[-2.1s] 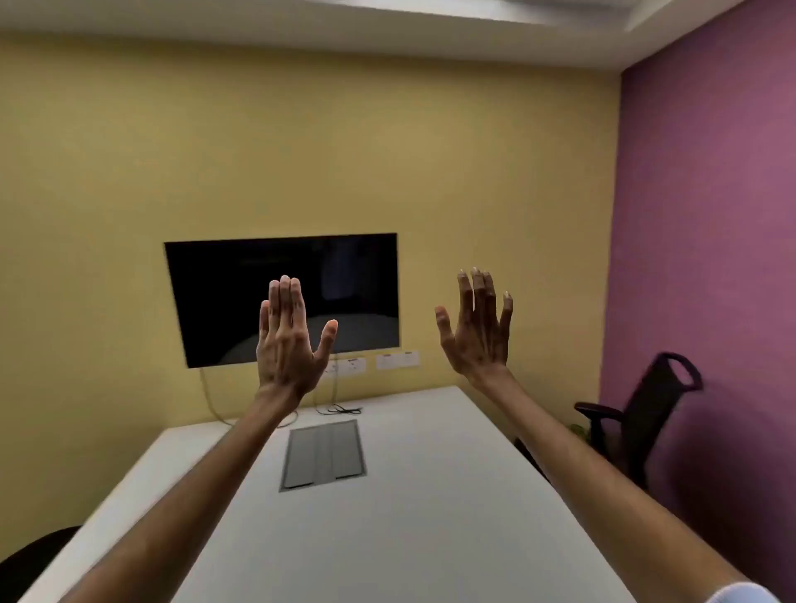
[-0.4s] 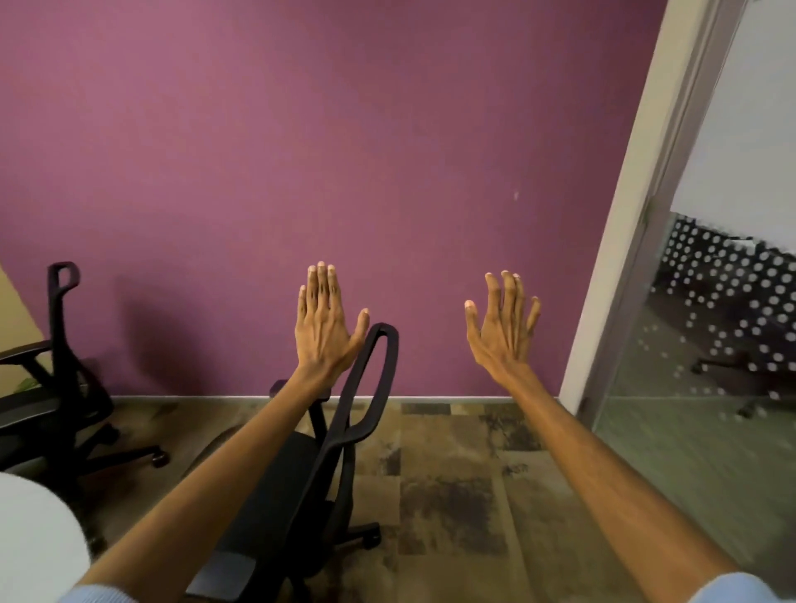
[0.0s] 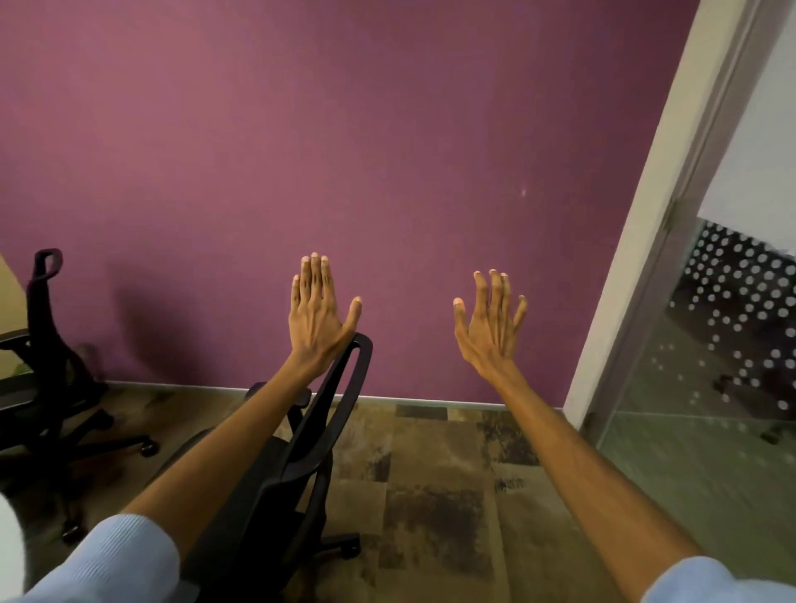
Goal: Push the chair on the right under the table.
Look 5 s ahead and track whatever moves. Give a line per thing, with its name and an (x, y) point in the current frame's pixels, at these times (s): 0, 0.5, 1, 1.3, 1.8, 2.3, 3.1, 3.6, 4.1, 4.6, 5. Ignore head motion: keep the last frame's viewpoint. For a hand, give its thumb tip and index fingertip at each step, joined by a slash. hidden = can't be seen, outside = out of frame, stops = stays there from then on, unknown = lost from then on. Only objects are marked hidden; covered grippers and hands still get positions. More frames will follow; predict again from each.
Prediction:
black mesh office chair: (274, 497) (274, 497) (274, 497) (274, 497) (260, 489) (270, 506) (216, 480) (185, 452) (160, 420) (123, 410) (103, 404)
left hand: (356, 299)/(319, 261) (365, 315)/(321, 288) (355, 347)/(304, 326) (333, 372)/(282, 358) (366, 389)/(342, 421) (343, 428)/(336, 437) (271, 387)/(269, 393) (231, 358)/(227, 369) (200, 339)/(199, 348) (150, 346)/(142, 362) (123, 350)/(121, 362)
right hand: (462, 302)/(481, 276) (456, 290)/(463, 267) (424, 305)/(422, 283) (387, 323)/(379, 301) (384, 368)/(362, 357) (361, 376)/(356, 371) (273, 343)/(269, 341) (218, 326)/(216, 324) (171, 316)/(168, 314) (127, 325)/(120, 321) (87, 336)/(79, 334)

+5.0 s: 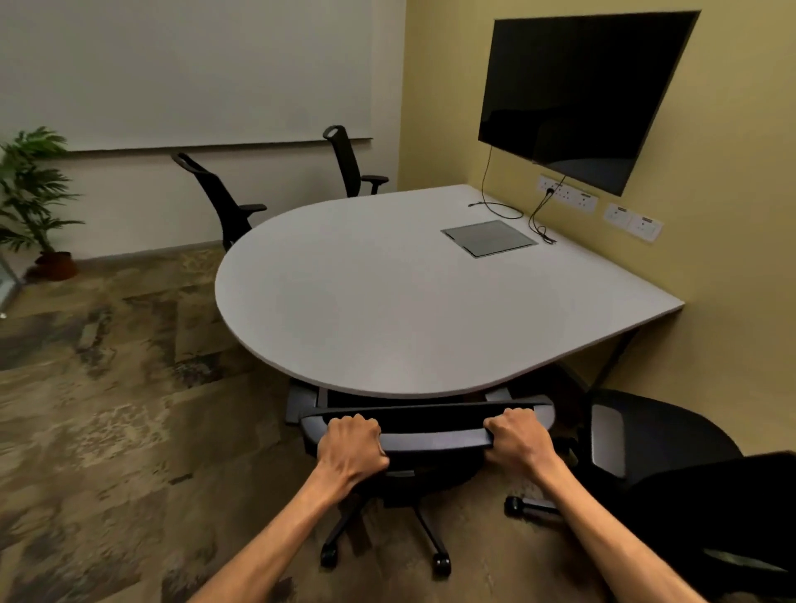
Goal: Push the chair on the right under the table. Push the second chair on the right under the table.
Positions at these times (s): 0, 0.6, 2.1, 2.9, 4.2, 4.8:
black mesh office chair: (410, 458) (425, 436) (458, 407) stops
black mesh office chair: (690, 504) (690, 504) (690, 504) (690, 504) (742, 490) (725, 452)
left hand: (373, 454)/(365, 448) (391, 424)/(385, 419) (664, 427)/(623, 376) outside outside outside
right hand: (496, 455)/(505, 447) (498, 409)/(504, 405) (774, 443)/outside outside outside outside

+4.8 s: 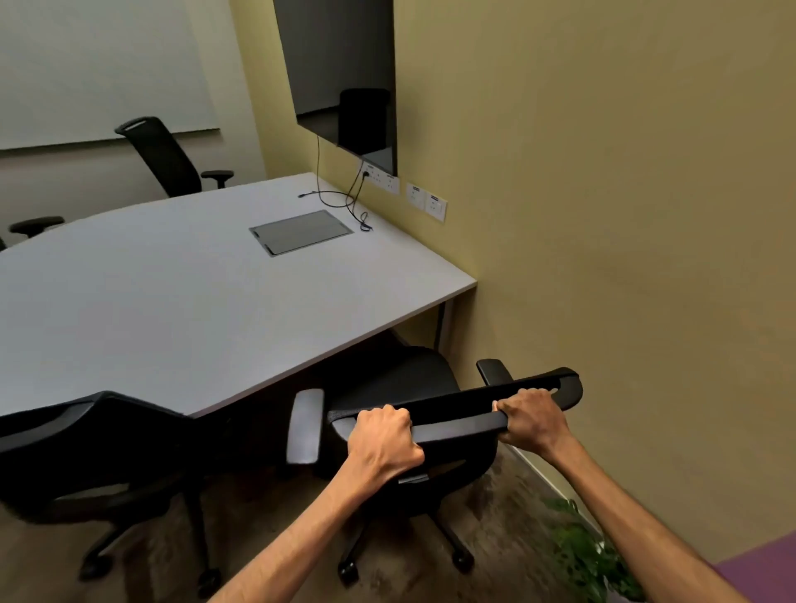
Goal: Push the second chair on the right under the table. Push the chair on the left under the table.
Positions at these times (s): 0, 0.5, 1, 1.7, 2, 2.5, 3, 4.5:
black mesh office chair: (423, 441) (415, 396) (429, 356) (429, 326) (425, 306) (421, 301) (434, 297) hidden
left hand: (405, 443)/(394, 438) (412, 381)/(402, 377) (432, 337)/(425, 334) (415, 307)/(409, 303) (405, 293)/(400, 288) (396, 291)/(388, 289) (410, 276)/(369, 264) outside
right hand: (507, 430)/(512, 424) (495, 369)/(496, 361) (488, 312)/(487, 309) (461, 285)/(458, 283) (451, 274)/(449, 273) (440, 273)/(438, 272) (428, 259)/(426, 246) outside

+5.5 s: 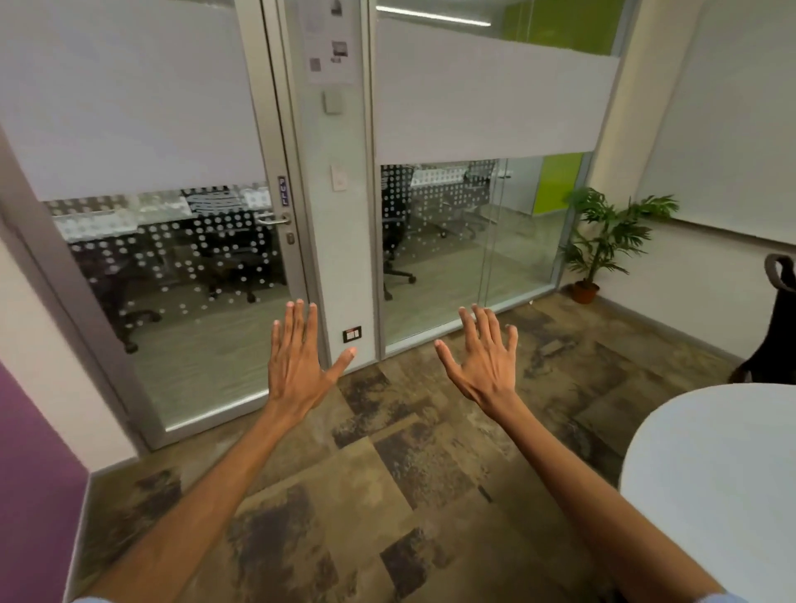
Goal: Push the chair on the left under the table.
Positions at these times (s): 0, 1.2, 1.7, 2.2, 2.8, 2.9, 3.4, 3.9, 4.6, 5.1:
black mesh office chair: (774, 336) (774, 336) (774, 336) (774, 336) (774, 336) (774, 336) (760, 326) (771, 322) (767, 306) (757, 290)
left hand: (352, 351)/(310, 306) (500, 227)/(485, 210) (551, 208)/(543, 195) (645, 213)/(648, 200) (724, 231)/(740, 221) (731, 236)/(750, 229) (752, 263)/(778, 263) (769, 264)/(771, 259) (781, 264)/(791, 271) (791, 260)/outside
right hand: (440, 340)/(466, 311) (540, 228)/(558, 220) (590, 213)/(610, 209) (687, 220)/(716, 219) (758, 242)/(786, 248) (761, 249)/(783, 256) (760, 278)/(768, 282) (770, 289)/(766, 286) (750, 267)/(750, 268) (737, 257)/(738, 254)

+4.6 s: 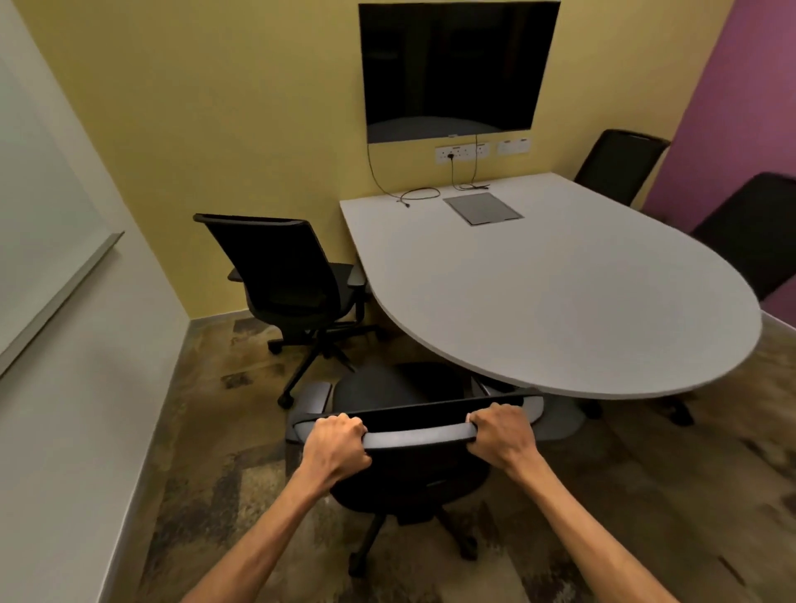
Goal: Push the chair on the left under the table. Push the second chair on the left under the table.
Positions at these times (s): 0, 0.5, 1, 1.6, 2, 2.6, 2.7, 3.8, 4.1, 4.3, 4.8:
black mesh office chair: (408, 454) (402, 479) (405, 443) (424, 422) (435, 417) (458, 400) (459, 399) (457, 391) (441, 378) stops
left hand: (362, 450)/(359, 437) (305, 461)/(305, 450) (300, 388)/(308, 383) (331, 347)/(340, 343) (346, 339)/(354, 335) (385, 317)/(381, 311) (385, 312)/(382, 307) (388, 320)/(388, 290) (354, 290)/(347, 259) (307, 270)/(294, 243) (196, 241)/(174, 223)
right hand: (477, 444)/(480, 441) (423, 517)/(430, 511) (379, 458)/(382, 449) (387, 414)/(395, 399) (403, 401)/(410, 385) (444, 369)/(450, 356) (445, 364)/(451, 351) (423, 337)/(449, 333) (387, 298)/(415, 288) (350, 278)/(376, 266) (264, 237)/(286, 224)

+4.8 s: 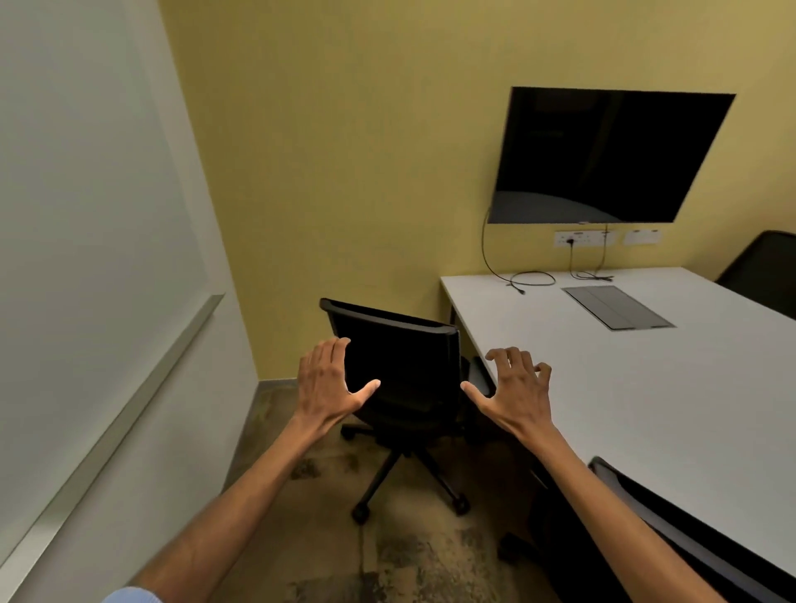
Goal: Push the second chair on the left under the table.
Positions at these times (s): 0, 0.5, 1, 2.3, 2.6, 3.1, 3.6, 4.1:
black mesh office chair: (404, 379) (404, 379) (392, 375) (400, 358) (416, 348) (433, 337) (447, 326) (453, 323)
left hand: (377, 381)/(346, 347) (321, 332)/(297, 306) (348, 327)/(342, 306) (349, 286)/(348, 282) (373, 276)/(373, 273) (400, 266)/(402, 265) (418, 254)/(419, 250) (421, 253)/(421, 249)
right hand: (467, 384)/(493, 364) (392, 336)/(416, 322) (395, 332)/(409, 321) (386, 313)/(388, 317) (396, 297)/(396, 297) (415, 287)/(414, 284) (426, 274)/(427, 275) (433, 274)/(433, 274)

